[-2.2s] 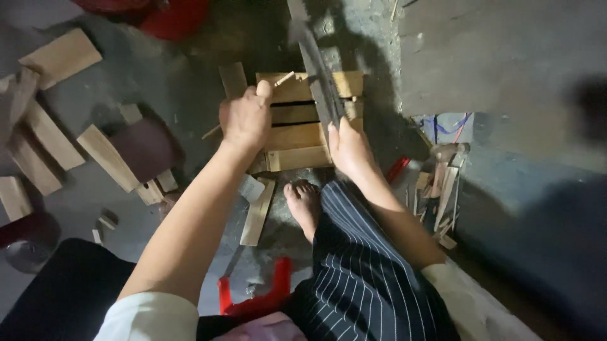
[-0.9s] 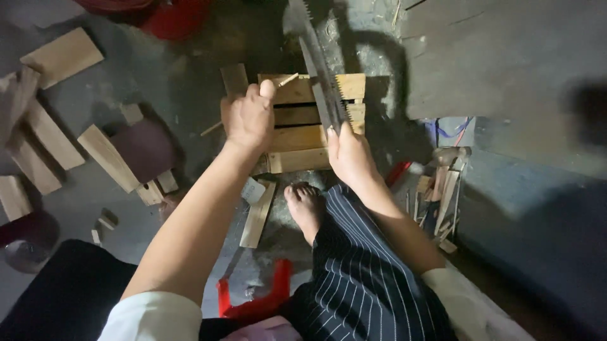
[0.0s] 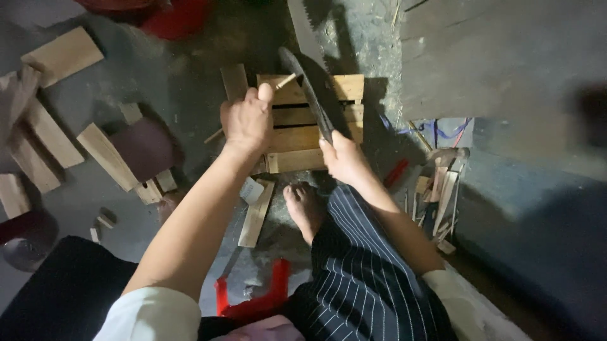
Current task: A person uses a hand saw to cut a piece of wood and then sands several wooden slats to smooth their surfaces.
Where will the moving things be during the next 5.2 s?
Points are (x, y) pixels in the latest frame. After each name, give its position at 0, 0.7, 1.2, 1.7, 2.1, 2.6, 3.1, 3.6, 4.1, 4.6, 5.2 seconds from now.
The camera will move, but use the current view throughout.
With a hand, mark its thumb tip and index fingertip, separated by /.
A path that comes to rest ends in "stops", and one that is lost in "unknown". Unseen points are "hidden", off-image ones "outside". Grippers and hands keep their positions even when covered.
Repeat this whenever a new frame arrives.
curved dark machete: (311, 97) (366, 63) (316, 92) (310, 100) (312, 98) (308, 99) (309, 96) (309, 94) (309, 90) (306, 95) (309, 90)
right hand: (324, 142)/(323, 148) (357, 112)/(354, 121) (329, 149)/(333, 139) (325, 151)/(329, 142) (324, 149)/(330, 139) (321, 148)/(326, 140) (323, 140)/(324, 134) (320, 140)/(314, 140) (324, 141)/(329, 133) (320, 141)/(325, 133) (323, 136)/(327, 134)

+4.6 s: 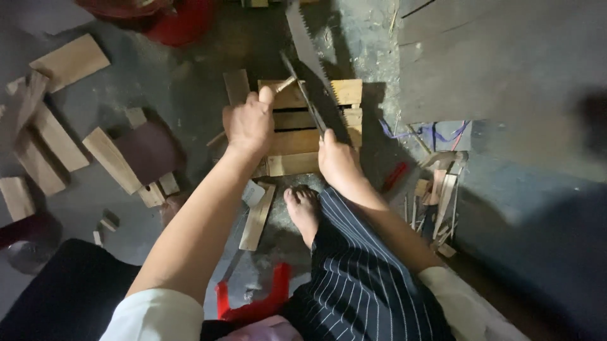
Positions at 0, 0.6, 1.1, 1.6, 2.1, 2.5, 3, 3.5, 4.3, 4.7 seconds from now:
curved dark machete: (306, 98) (309, 92) (310, 95) (315, 93) (387, 101) (384, 106) (377, 92) stops
wide wooden slat with chipped end: (262, 103) (263, 104) (263, 106) (255, 102) (267, 179) (276, 178) (314, 175) (312, 143) (301, 122) (301, 122)
small white-backed sandpaper piece: (252, 194) (252, 194) (252, 194) (252, 194) (252, 194) (252, 194) (252, 194) (246, 185) (291, 164) (346, 147)
left hand: (261, 113)/(264, 103) (263, 112)/(265, 105) (263, 113)/(266, 106) (261, 98)/(256, 110) (269, 189)/(287, 134) (261, 166)/(299, 155) (318, 149)/(313, 137) (213, 176)/(211, 173) (290, 167)/(278, 163) (311, 142)/(276, 128)
right hand: (321, 143)/(326, 135) (323, 138)/(327, 135) (324, 141)/(329, 134) (330, 143)/(335, 142) (395, 151)/(404, 136) (385, 153)/(396, 140) (347, 168)/(346, 169) (318, 160)/(317, 157) (297, 186)/(302, 152) (347, 147)/(349, 141)

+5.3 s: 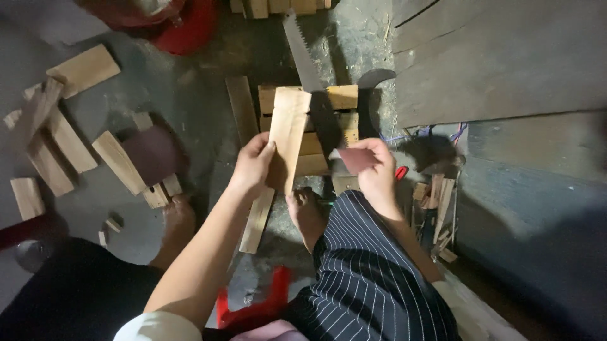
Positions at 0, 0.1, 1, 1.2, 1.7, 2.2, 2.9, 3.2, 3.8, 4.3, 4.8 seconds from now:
wide wooden slat with chipped end: (286, 140) (280, 147) (302, 170) (307, 162) (303, 171) (305, 170) (296, 161) (296, 163) (314, 136) (350, 126) (330, 142)
small white-backed sandpaper piece: (354, 159) (361, 160) (317, 108) (288, 145) (354, 99) (294, 146) (312, 123) (361, 96) (310, 147) (346, 135) (324, 154)
left hand: (274, 143)/(279, 136) (269, 150)/(276, 139) (293, 151)/(326, 164) (290, 153)/(326, 170) (287, 160)/(318, 174) (293, 161)/(315, 167) (280, 152)/(302, 156) (281, 153)/(303, 146) (302, 158)/(301, 137) (245, 147)/(235, 148) (230, 140)/(224, 140)
right hand: (362, 154)/(354, 145) (372, 153)/(365, 148) (313, 115)/(330, 115) (288, 150)/(302, 153) (359, 108)/(371, 114) (300, 151)/(304, 152) (312, 131)/(324, 133) (362, 99)/(374, 108) (316, 136)/(314, 139) (353, 121)/(356, 123) (338, 140)/(337, 145)

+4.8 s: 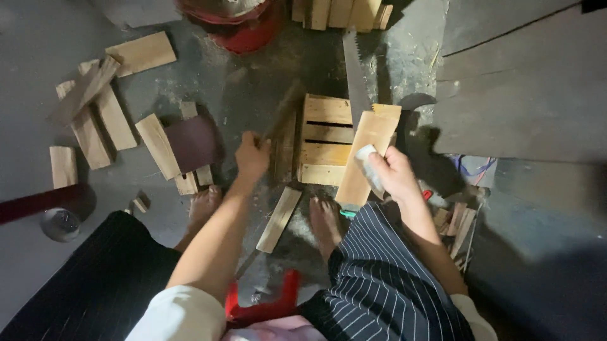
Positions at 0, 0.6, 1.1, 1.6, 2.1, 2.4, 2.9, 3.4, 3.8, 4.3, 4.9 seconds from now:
wide wooden slat with chipped end: (368, 156) (411, 253) outside hidden hidden (470, 183) (390, 177) (421, 262) (398, 221) (404, 234) (429, 167)
small white-backed sandpaper piece: (369, 168) (379, 144) (385, 158) (381, 158) (486, 111) (419, 134) (381, 156) (388, 153) (375, 156) (376, 153) (426, 146)
narrow rough wooden slat: (282, 118) (351, 124) (359, 140) (359, 137) (291, 159) stops
short pale wooden slat: (279, 220) (279, 220) (279, 220) (279, 220) (279, 220) (282, 216) (271, 180) (333, 150) (347, 150) (348, 148) (409, 139)
left hand: (265, 139)/(258, 138) (327, 175)/(335, 154) (339, 196)/(337, 160) (338, 198)/(334, 163) (287, 180)/(279, 179) (288, 223)/(268, 207) (282, 167)/(278, 162) (327, 115)/(337, 99) (337, 110)/(361, 91) (338, 119)/(355, 98) (290, 148)/(279, 145)
right hand: (375, 156)/(372, 159) (386, 117)/(383, 123) (387, 132)/(384, 128) (385, 141)/(387, 135) (502, 93)/(507, 79) (420, 120)/(426, 112) (377, 142)/(385, 138) (385, 130)/(384, 121) (374, 132)/(374, 124) (379, 131)/(377, 122) (428, 132)/(436, 124)

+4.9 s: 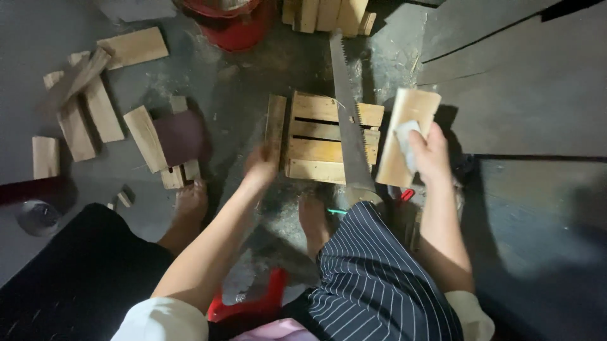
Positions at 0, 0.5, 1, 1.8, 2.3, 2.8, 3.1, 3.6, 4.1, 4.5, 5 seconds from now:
wide wooden slat with chipped end: (409, 137) (399, 153) (389, 172) (389, 172) (389, 172) (389, 172) (389, 172) (401, 158) (411, 151) (383, 126) (378, 125)
small white-backed sandpaper piece: (409, 144) (394, 166) (407, 137) (398, 146) (404, 143) (415, 144) (364, 146) (389, 172) (397, 162) (358, 163) (361, 163)
narrow rough wooden slat: (275, 128) (280, 116) (300, 82) (387, 129) (385, 126) (400, 126) (374, 114) (396, 108) (387, 110) (387, 111) (379, 108)
narrow brown wooden slat: hidden hidden hidden (400, 133) (402, 131) (414, 133) (365, 135) (314, 140) (320, 136) hidden hidden
short pale wooden slat: (393, 133) (389, 150) (422, 127) stops
wide wooden offcut: (145, 139) (145, 139) (145, 139) (145, 139) (137, 129) (125, 146) stops
maroon sandpaper sheet: (179, 136) (179, 136) (179, 136) (179, 136) (179, 136) (155, 134) (161, 134) stops
left hand: (280, 145)/(268, 143) (273, 154)/(263, 153) (279, 131)/(279, 123) (192, 119)/(179, 119) (169, 148)/(129, 143) (200, 147)/(185, 143) (317, 151)/(313, 127) (323, 159)/(332, 148) (321, 163)/(326, 138) (337, 162)/(344, 136) (341, 175)/(346, 141)
right hand: (410, 130)/(418, 123) (394, 153)/(404, 156) (411, 133)/(417, 132) (399, 141)/(403, 137) (406, 132)/(411, 132) (417, 133)/(422, 134) (363, 139)/(366, 141) (385, 166)/(393, 165) (405, 159)/(410, 158) (360, 155)/(371, 156) (360, 154)/(367, 155)

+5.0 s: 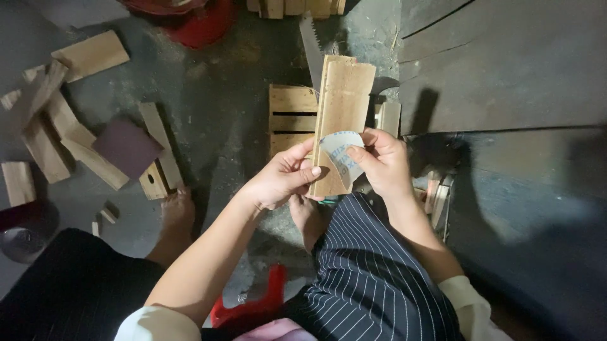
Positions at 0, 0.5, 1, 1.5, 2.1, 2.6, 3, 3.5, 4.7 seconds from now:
wide wooden slat with chipped end: (341, 127) (340, 127) (341, 124) (344, 131) (341, 134) (340, 137) (341, 137) (339, 143) (353, 152)
small white-backed sandpaper piece: (342, 156) (341, 153) (344, 149) (342, 149) (334, 155) (332, 161) (336, 164) (387, 169) (317, 199)
narrow rough wooden slat: (322, 121) (321, 121) (321, 119) (322, 123) (316, 127) (314, 132) (314, 132) (313, 133) (354, 125)
left hand: (323, 171)/(326, 134) (323, 175)/(324, 136) (324, 180)/(324, 133) (320, 178)/(319, 136) (314, 181)/(317, 144) (317, 180)/(322, 144) (318, 180)/(324, 144) (311, 173)/(315, 141) (305, 176)/(303, 133)
right hand: (340, 147)/(348, 147) (342, 145)/(349, 144) (346, 141)/(351, 137) (341, 140)/(350, 145) (338, 152)/(344, 155) (337, 161)/(344, 167) (339, 160)/(346, 163) (396, 147)/(381, 140) (334, 148)/(329, 143)

